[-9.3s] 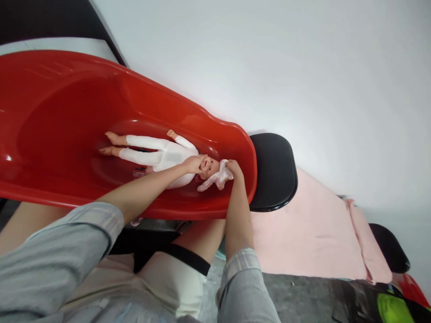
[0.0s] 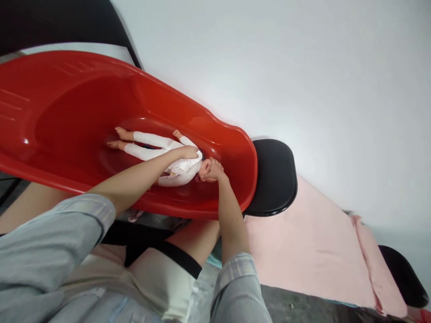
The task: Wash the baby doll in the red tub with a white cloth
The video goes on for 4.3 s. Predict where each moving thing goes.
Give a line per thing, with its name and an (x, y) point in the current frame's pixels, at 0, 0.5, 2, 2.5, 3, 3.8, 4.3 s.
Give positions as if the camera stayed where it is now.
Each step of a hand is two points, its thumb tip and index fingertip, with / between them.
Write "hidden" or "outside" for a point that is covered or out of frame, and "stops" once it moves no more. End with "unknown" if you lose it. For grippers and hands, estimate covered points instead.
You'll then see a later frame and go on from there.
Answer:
white washcloth: (185, 167) (193, 169) hidden (183, 185) (195, 197) (188, 149) (146, 146)
left hand: (195, 154)/(196, 153) (203, 158)/(205, 155) unknown
right hand: (201, 179)/(209, 157) (201, 178)/(209, 157) (202, 170)/(204, 157) (193, 187)/(191, 183) (199, 202)/(194, 198) (181, 158)/(188, 149) (145, 152)/(146, 143)

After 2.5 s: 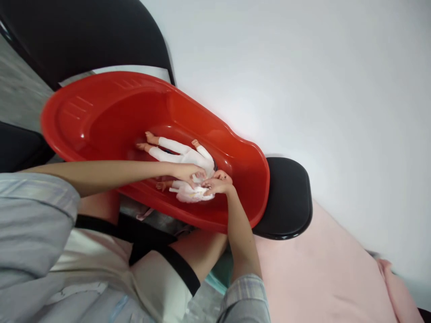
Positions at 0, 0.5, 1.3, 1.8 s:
white washcloth: (193, 191) (202, 206) (202, 158) (166, 150)
right hand: (202, 195)/(200, 190) (205, 211)/(201, 206) (195, 165)/(202, 157) (164, 156)/(165, 148)

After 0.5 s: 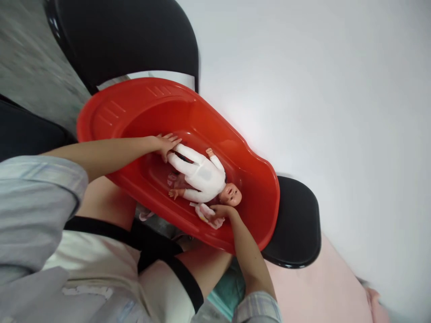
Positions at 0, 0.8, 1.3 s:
white washcloth: (209, 215) (214, 167) (181, 155)
left hand: (164, 161)/(181, 139) (175, 165)/(188, 149) (176, 165)/(185, 144)
right hand: (211, 221)/(208, 215) (207, 173)/(214, 166) (178, 161)/(180, 152)

